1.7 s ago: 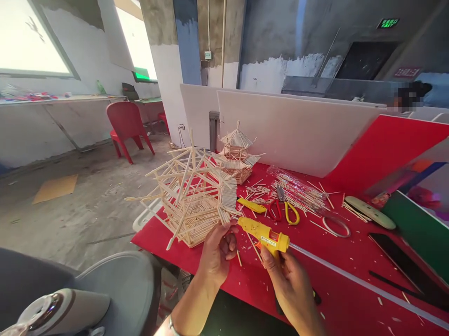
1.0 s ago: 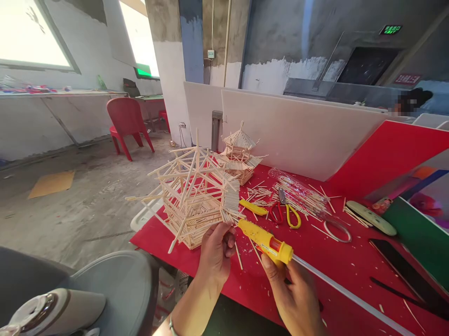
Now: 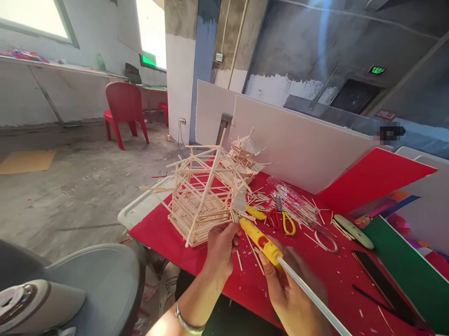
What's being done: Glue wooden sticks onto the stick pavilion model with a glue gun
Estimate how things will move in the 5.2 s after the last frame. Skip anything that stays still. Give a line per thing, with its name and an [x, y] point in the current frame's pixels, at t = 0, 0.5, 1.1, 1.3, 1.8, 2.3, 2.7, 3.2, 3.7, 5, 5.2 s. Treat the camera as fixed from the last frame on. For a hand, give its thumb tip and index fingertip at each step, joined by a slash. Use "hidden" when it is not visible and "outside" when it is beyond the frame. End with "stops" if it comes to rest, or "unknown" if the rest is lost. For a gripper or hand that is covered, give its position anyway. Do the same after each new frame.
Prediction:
yellow hot glue gun: [262, 242] [261, 242] [259, 248] [260, 247] [257, 243] [261, 249] [262, 249] [256, 241] [254, 221] [252, 205] [255, 206]
right hand: [266, 262]/[270, 238] [263, 260]/[266, 235] [261, 266]/[265, 239] [263, 267]/[265, 241] [261, 262]/[263, 237] [265, 270]/[269, 244] [266, 269]/[270, 245] [259, 259]/[265, 236] [258, 236]/[264, 224] [257, 214]/[264, 215] [260, 217]/[266, 217]

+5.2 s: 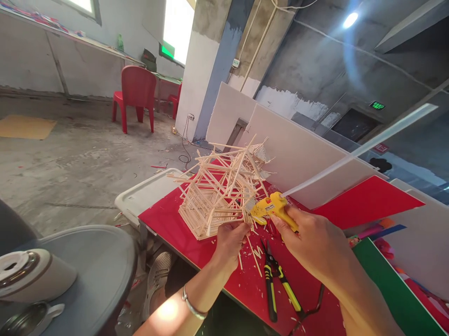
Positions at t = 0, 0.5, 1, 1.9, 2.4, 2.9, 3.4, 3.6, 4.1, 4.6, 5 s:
yellow hot glue gun: [272, 207] [280, 212] [286, 216] [294, 245] [281, 242] [282, 240] [282, 241] stops
short wooden stick: [246, 217] [248, 218] [250, 217] [255, 219] stops
left hand: [252, 224]/[249, 233] [253, 222]/[249, 229] [255, 220]/[250, 227] stops
right hand: [278, 217]/[281, 219] [285, 224]/[283, 226] [287, 229]/[283, 229] [289, 252]/[276, 258] [279, 246]/[265, 254] [279, 245]/[265, 253] [280, 246]/[266, 254] [281, 248]/[267, 257] [280, 251]/[269, 257] [280, 252]/[267, 258] [276, 256]/[266, 251]

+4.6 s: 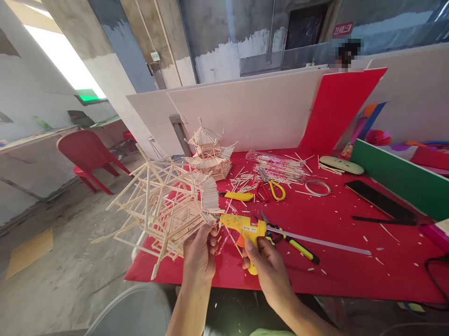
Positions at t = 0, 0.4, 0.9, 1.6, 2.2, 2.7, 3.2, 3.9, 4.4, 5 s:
yellow hot glue gun: [246, 228] [246, 229] [253, 227] [320, 226] stops
left hand: [215, 222]/[212, 230] [215, 221]/[213, 229] [214, 221]/[212, 229] [214, 222]/[215, 229] [212, 222]/[213, 232] [212, 222]/[212, 235] [209, 223]/[212, 228] [233, 240]/[228, 249] [242, 237]/[241, 232] [248, 233]/[245, 225]
right hand: [246, 241]/[245, 249] [246, 246]/[243, 241] [254, 243]/[251, 241] [268, 228]/[263, 226] [219, 224]/[218, 225] [219, 224]/[218, 226] [253, 224]/[249, 219] [253, 254]/[256, 260] [255, 250]/[254, 247] [269, 229]/[265, 227]

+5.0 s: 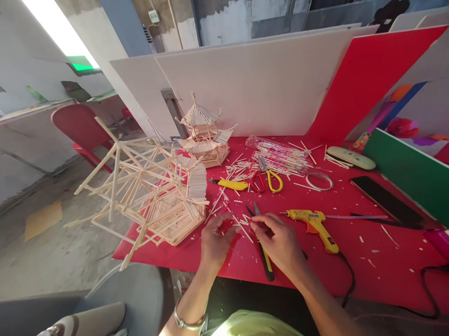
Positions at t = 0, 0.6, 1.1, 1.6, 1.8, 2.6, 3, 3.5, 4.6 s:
short wooden stick: hidden hidden hidden hidden hidden [220, 239] [210, 232] [208, 228] [198, 214]
left hand: [236, 225]/[234, 216] [227, 222]/[232, 216] [222, 227]/[227, 217] [226, 227]/[231, 230] [226, 227]/[226, 244] [221, 237]/[221, 245] [215, 237]/[217, 236] [208, 226]/[209, 228] [195, 213]/[195, 217]
right hand: [257, 223]/[254, 221] [240, 223]/[241, 221] [242, 216]/[237, 203] [246, 198]/[247, 201] [245, 195]/[241, 195] [221, 241]/[220, 244] [228, 234]/[233, 239] [218, 234]/[209, 228] [206, 218]/[200, 214]

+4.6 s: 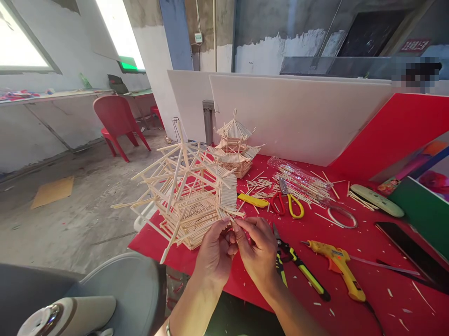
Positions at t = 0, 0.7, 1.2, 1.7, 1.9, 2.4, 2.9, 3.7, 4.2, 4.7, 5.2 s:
yellow hot glue gun: [335, 258] [335, 258] [335, 258] [335, 258] [335, 258] [335, 258] [335, 258] [335, 258] [334, 256] [335, 255] [341, 245]
right hand: [239, 227]/[234, 222] [238, 226]/[235, 228] [239, 225]/[235, 227] [239, 226]/[235, 227] [239, 227]/[236, 227] [238, 226]/[235, 225] [238, 227]/[234, 222] [305, 243]/[304, 236] [337, 271]/[346, 267] [340, 273]/[340, 268] [339, 260]/[338, 253]

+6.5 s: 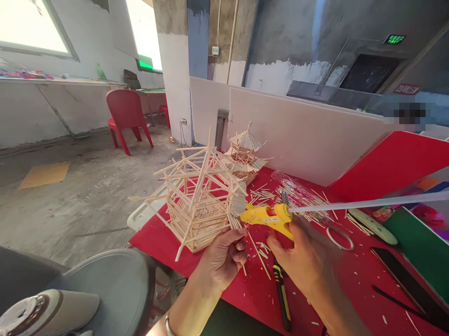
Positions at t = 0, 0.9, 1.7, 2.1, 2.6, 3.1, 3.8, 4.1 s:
yellow hot glue gun: [272, 217] [270, 218] [271, 220] [275, 226] [278, 231] [338, 261] [337, 272] [337, 272]
short wooden stick: [241, 227] [246, 233] [245, 234] [247, 236] [249, 239] [247, 237] [252, 241] [246, 230]
left hand: [247, 234]/[237, 229] [253, 240]/[248, 243] [252, 241]/[247, 244] [253, 242]/[250, 245] [256, 247]/[251, 247] [255, 243]/[248, 245] [252, 245]/[251, 253] [241, 238]/[245, 242]
right hand: [278, 227]/[281, 218] [278, 226]/[280, 218] [280, 230]/[283, 223] [285, 235]/[286, 228] [288, 240]/[288, 237] [334, 269]/[337, 279] [263, 256]/[256, 247] [253, 241]/[250, 235]

